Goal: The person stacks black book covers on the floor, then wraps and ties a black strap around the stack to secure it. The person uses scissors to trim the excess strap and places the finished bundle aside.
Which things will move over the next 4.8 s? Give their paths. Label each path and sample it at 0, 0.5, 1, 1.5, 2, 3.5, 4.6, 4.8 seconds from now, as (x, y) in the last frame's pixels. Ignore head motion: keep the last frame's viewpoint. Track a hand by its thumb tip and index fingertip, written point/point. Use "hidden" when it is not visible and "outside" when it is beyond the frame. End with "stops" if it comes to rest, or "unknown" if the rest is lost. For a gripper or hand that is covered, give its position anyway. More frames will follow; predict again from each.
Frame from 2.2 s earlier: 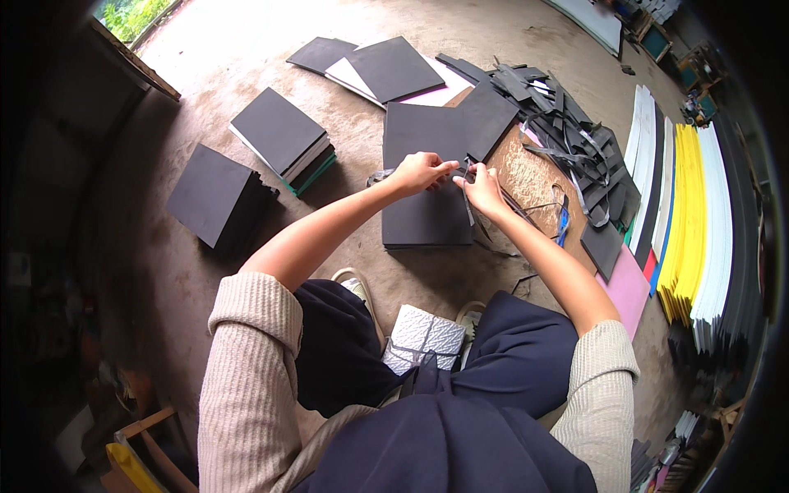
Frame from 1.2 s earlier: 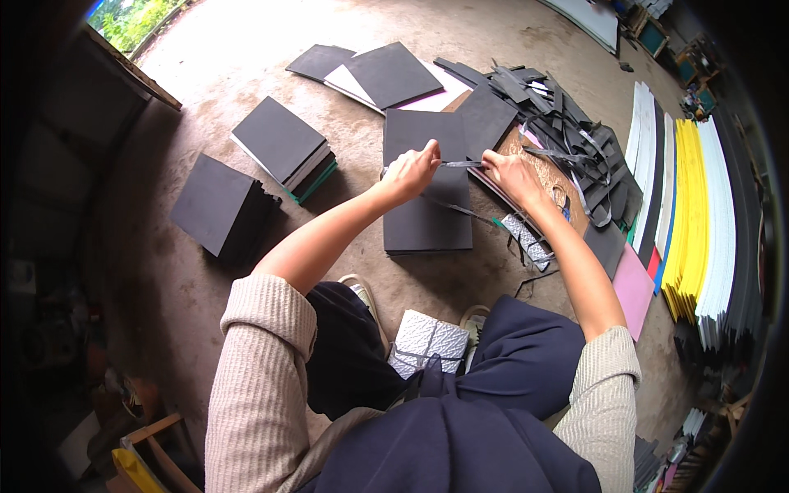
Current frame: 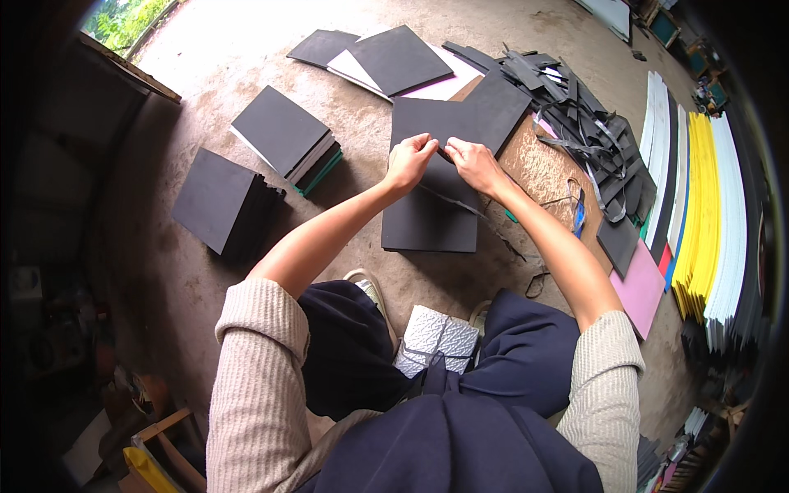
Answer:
black plastic strap: (441, 150) (445, 149) (435, 150) (442, 147) (440, 134) (444, 163) (439, 162) (440, 169)
left hand: (436, 141)/(428, 154) (442, 138)/(430, 146) (409, 143)/(406, 133) (422, 150)/(419, 172) (424, 127)/(421, 147) (433, 160)/(420, 159) (424, 165)/(409, 164) (414, 172)/(404, 167)
right hand: (448, 146)/(451, 150) (451, 146)/(453, 151) (468, 154)/(472, 158) (472, 146)/(475, 155) (471, 131)/(476, 121) (461, 166)/(467, 157) (459, 163)/(467, 161) (467, 172)/(473, 173)

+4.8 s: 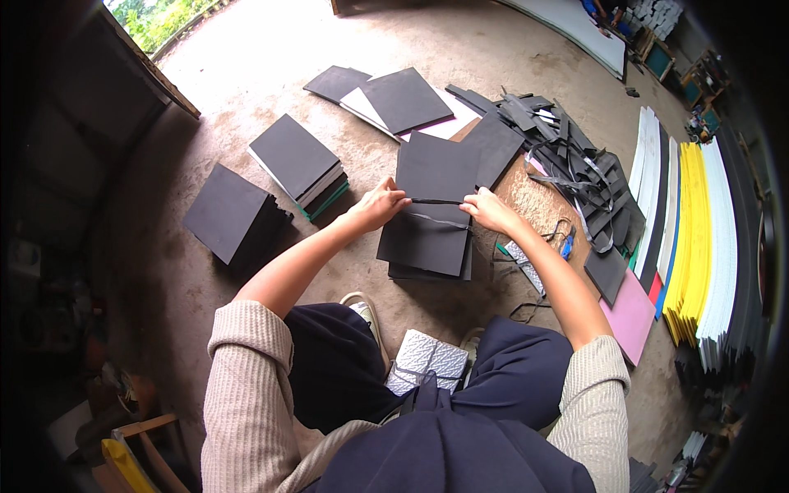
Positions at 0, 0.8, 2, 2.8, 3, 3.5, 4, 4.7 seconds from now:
stack of black sheets: (432, 210) (434, 214) (434, 214) (424, 213) (421, 210) (429, 206) (424, 211) (407, 214)
black plastic strap: (435, 201) (440, 208) (435, 206) (425, 197) (425, 196) (431, 193) (414, 208) (412, 183)
left hand: (411, 202)/(403, 198) (423, 207)/(406, 214) (387, 207)/(372, 207) (401, 203)/(377, 206) (404, 185)/(383, 187) (425, 171)/(412, 166) (405, 173)/(400, 170) (360, 182)/(369, 172)
right hand: (459, 204)/(465, 206) (458, 211)/(467, 212) (482, 215)/(491, 216) (454, 219)/(468, 218) (447, 221)/(461, 224) (412, 235)/(427, 242) (433, 241)/(435, 244) (469, 212)/(490, 195)

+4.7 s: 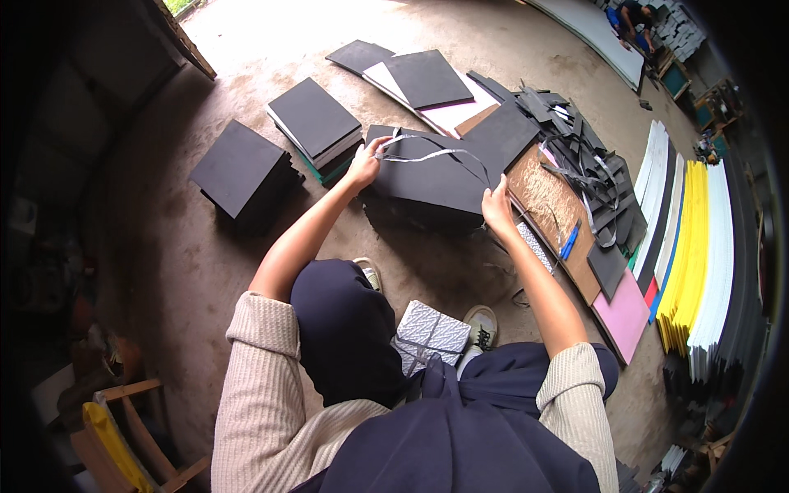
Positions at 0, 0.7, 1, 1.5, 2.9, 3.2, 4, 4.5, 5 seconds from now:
black plastic strap: (434, 153) (473, 147) (484, 140) (468, 175) (425, 166) (426, 163) (448, 161) (443, 166) (446, 160)
left hand: (383, 145)/(392, 137) (424, 112)/(429, 111) (369, 84)/(372, 89) (403, 151)/(393, 135) (410, 146)/(398, 146) (407, 145)/(400, 152) (431, 139)/(421, 138) (411, 156)/(408, 153) (403, 140)/(394, 149)
right hand: (487, 188)/(507, 174) (566, 163)/(554, 156) (583, 160)/(578, 164) (515, 169)/(524, 148) (440, 177)/(436, 181) (451, 171)/(456, 170) (467, 163)/(480, 172) (475, 171)/(483, 184) (491, 170)/(500, 185)

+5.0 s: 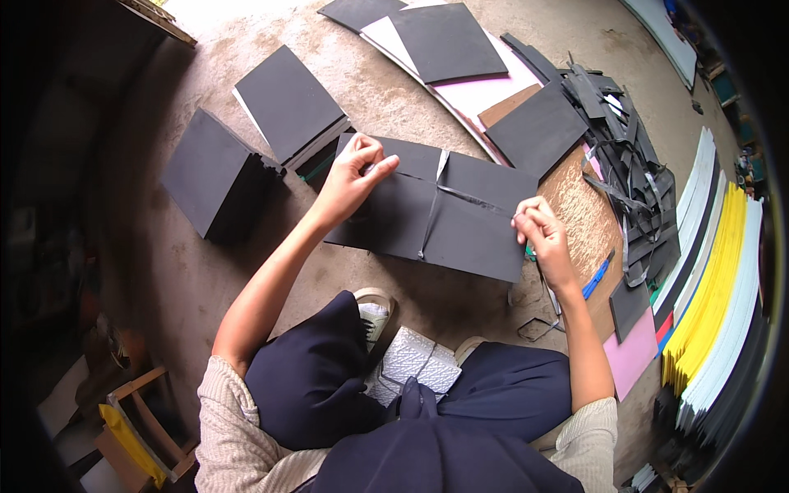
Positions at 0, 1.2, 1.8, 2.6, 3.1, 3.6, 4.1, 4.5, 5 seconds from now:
stack of black sheets: (429, 207) (429, 207) (429, 207) (435, 210) (433, 209) (417, 223) (416, 217) (415, 212) (406, 195)
black plastic strap: (454, 194) (442, 201) (428, 190) (438, 199) (436, 194) (512, 260) (509, 269) (508, 272) (319, 238)
left hand: (392, 157)/(379, 168) (382, 191)/(370, 192) (296, 182)/(287, 187) (345, 215)/(347, 218) (351, 221)/(349, 214) (337, 240)/(339, 250) (342, 283)/(336, 275) (349, 279)/(340, 268) (322, 143)/(323, 146)
right hand: (517, 216)/(524, 237) (501, 195)/(503, 222) (547, 223)/(553, 228) (508, 250)/(499, 244) (494, 252)/(490, 249) (510, 257)/(499, 265) (482, 284)/(495, 272) (480, 277)/(490, 280) (514, 175)/(518, 192)

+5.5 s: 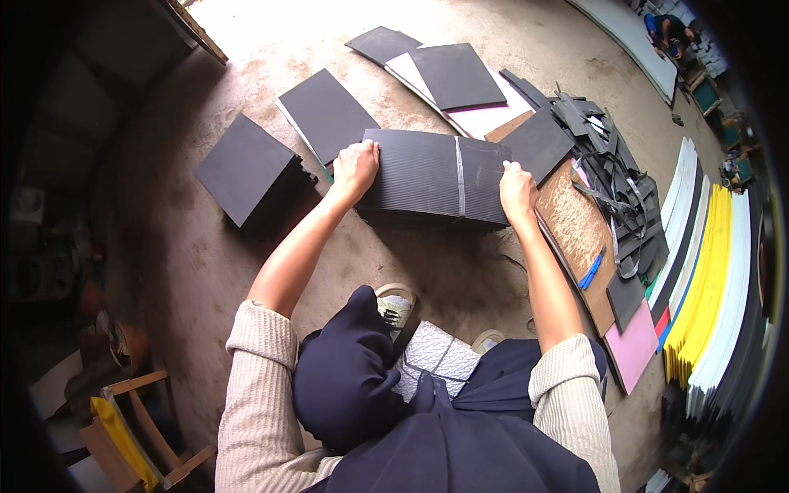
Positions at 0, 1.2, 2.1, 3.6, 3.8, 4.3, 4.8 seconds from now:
stack of black sheets: (434, 180) (449, 181) (464, 189) (468, 187) stops
black plastic strap: (508, 256) (382, 163) (399, 175) (518, 207) (530, 200) (528, 188) (519, 185)
left hand: (380, 145)/(371, 154) (437, 162)/(424, 171) (468, 178)/(448, 176) (480, 217)/(450, 171) (480, 198)/(453, 173) (468, 170)/(456, 178) (471, 163)/(457, 172)
right hand: (506, 163)/(510, 173) (506, 172)/(506, 185) (510, 182)/(506, 188) (488, 221)/(492, 224) (519, 210)/(522, 213) (498, 182)/(501, 186) (484, 184)/(488, 188)

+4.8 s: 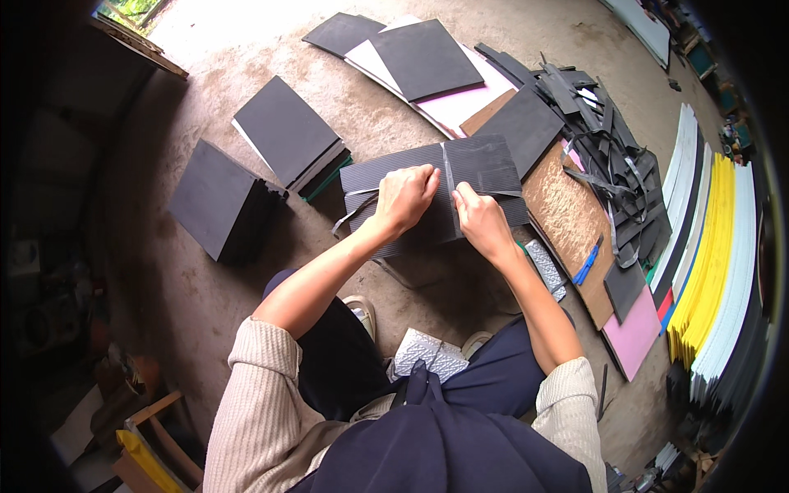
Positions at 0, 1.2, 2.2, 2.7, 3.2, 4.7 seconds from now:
black plastic strap: (496, 194) (455, 187) (459, 202) (454, 202) (450, 182) (478, 177)
left hand: (438, 174)/(423, 184) (443, 200)/(432, 196) (452, 199)/(436, 192) (453, 200)/(438, 195) (449, 194)/(431, 193) (461, 168)/(454, 180)
right hand: (455, 195)/(461, 199) (458, 196)/(457, 188) (459, 191)/(465, 188) (460, 195)/(464, 191) (453, 181)/(462, 177) (512, 156)/(513, 183)

